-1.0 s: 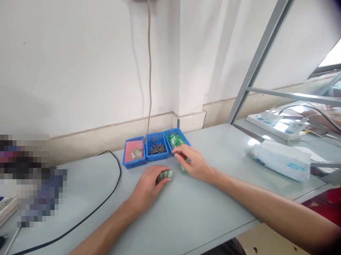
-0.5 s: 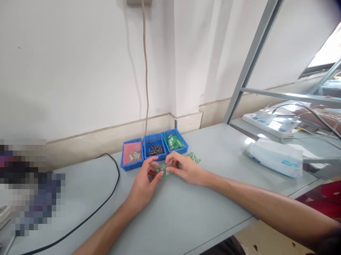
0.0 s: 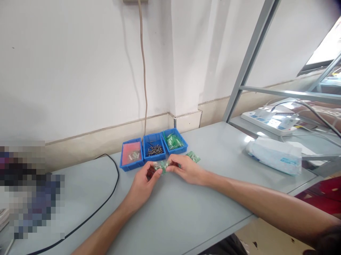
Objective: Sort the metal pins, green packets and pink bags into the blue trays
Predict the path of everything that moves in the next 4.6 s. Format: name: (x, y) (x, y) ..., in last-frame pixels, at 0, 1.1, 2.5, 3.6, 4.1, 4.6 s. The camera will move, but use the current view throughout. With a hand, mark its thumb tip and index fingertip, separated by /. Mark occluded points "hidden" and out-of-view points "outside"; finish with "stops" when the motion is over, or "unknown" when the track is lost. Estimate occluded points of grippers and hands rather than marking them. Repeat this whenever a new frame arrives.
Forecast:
left hand: (161, 169)/(159, 171) (163, 172)/(162, 176) (154, 166)/(154, 159) (156, 167)/(158, 173) (155, 166)/(158, 177) (160, 172)/(162, 171)
right hand: (165, 168)/(173, 170) (167, 171)/(170, 172) (170, 164)/(165, 163) (169, 162)/(166, 167) (166, 168)/(167, 169) (167, 164)/(168, 169)

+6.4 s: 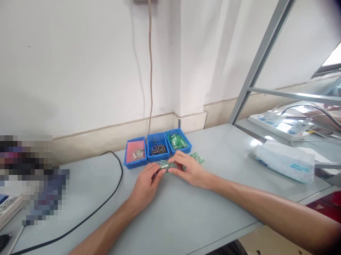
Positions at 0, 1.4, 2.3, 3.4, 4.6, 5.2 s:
small green packet: (166, 166) (177, 141) hidden hidden hidden hidden
small green packet: hidden (188, 168) (179, 171) hidden (167, 166) (168, 169)
left hand: (164, 169)/(162, 178) (163, 169)/(165, 171) (160, 165)/(162, 169) (162, 167)/(164, 171) (164, 171)/(162, 160) (161, 169)/(165, 160)
right hand: (170, 170)/(169, 166) (181, 145)/(182, 136) (173, 178)/(175, 172) (176, 175)/(178, 176) (172, 167)/(178, 166) (170, 165)/(171, 168)

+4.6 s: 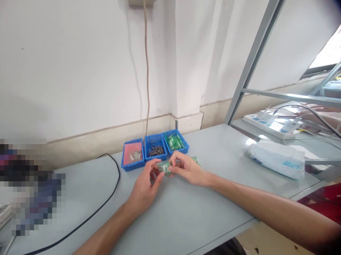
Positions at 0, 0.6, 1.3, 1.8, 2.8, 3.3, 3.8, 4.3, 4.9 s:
left hand: (161, 173)/(160, 162) (158, 171)/(162, 162) (157, 169)/(159, 159) (158, 174)/(162, 160) (160, 169)/(161, 177) (163, 172)/(162, 176) stops
right hand: (169, 169)/(176, 167) (168, 166)/(168, 169) (169, 163)/(170, 168) (173, 164)/(170, 166) (170, 165)/(171, 167) (169, 164)/(171, 166) (170, 165)/(173, 168) (175, 166)/(172, 167) (174, 169)/(168, 163)

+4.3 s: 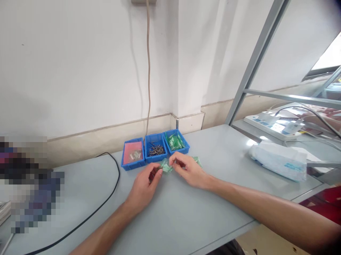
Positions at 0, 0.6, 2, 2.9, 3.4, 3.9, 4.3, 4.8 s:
right hand: (175, 166)/(172, 167) (174, 169)/(168, 163) (175, 170)/(165, 161) (175, 169)/(165, 162) (175, 169)/(165, 163) (174, 170)/(166, 164) (171, 170)/(167, 166) (170, 170)/(168, 167)

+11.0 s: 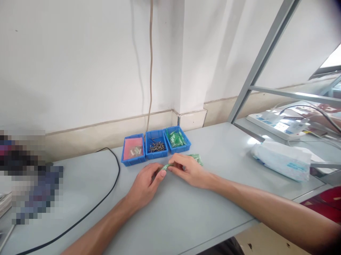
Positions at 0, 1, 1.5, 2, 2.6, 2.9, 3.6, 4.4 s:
small green packet: (166, 167) (164, 168) (165, 166) (165, 167) (168, 167) (167, 170) (167, 169) (173, 147)
left hand: (164, 170)/(164, 176) (165, 170)/(164, 180) (164, 169)/(164, 169) (164, 169)/(163, 173) (160, 166)/(160, 174) (161, 166)/(161, 177) (165, 172)/(168, 166) (161, 166)/(163, 166)
right hand: (168, 168)/(171, 170) (169, 169)/(168, 168) (170, 169)/(172, 169) (171, 165)/(174, 163) (176, 163)/(169, 167) (172, 164)/(170, 166) (172, 162)/(171, 163) (181, 149)/(174, 152)

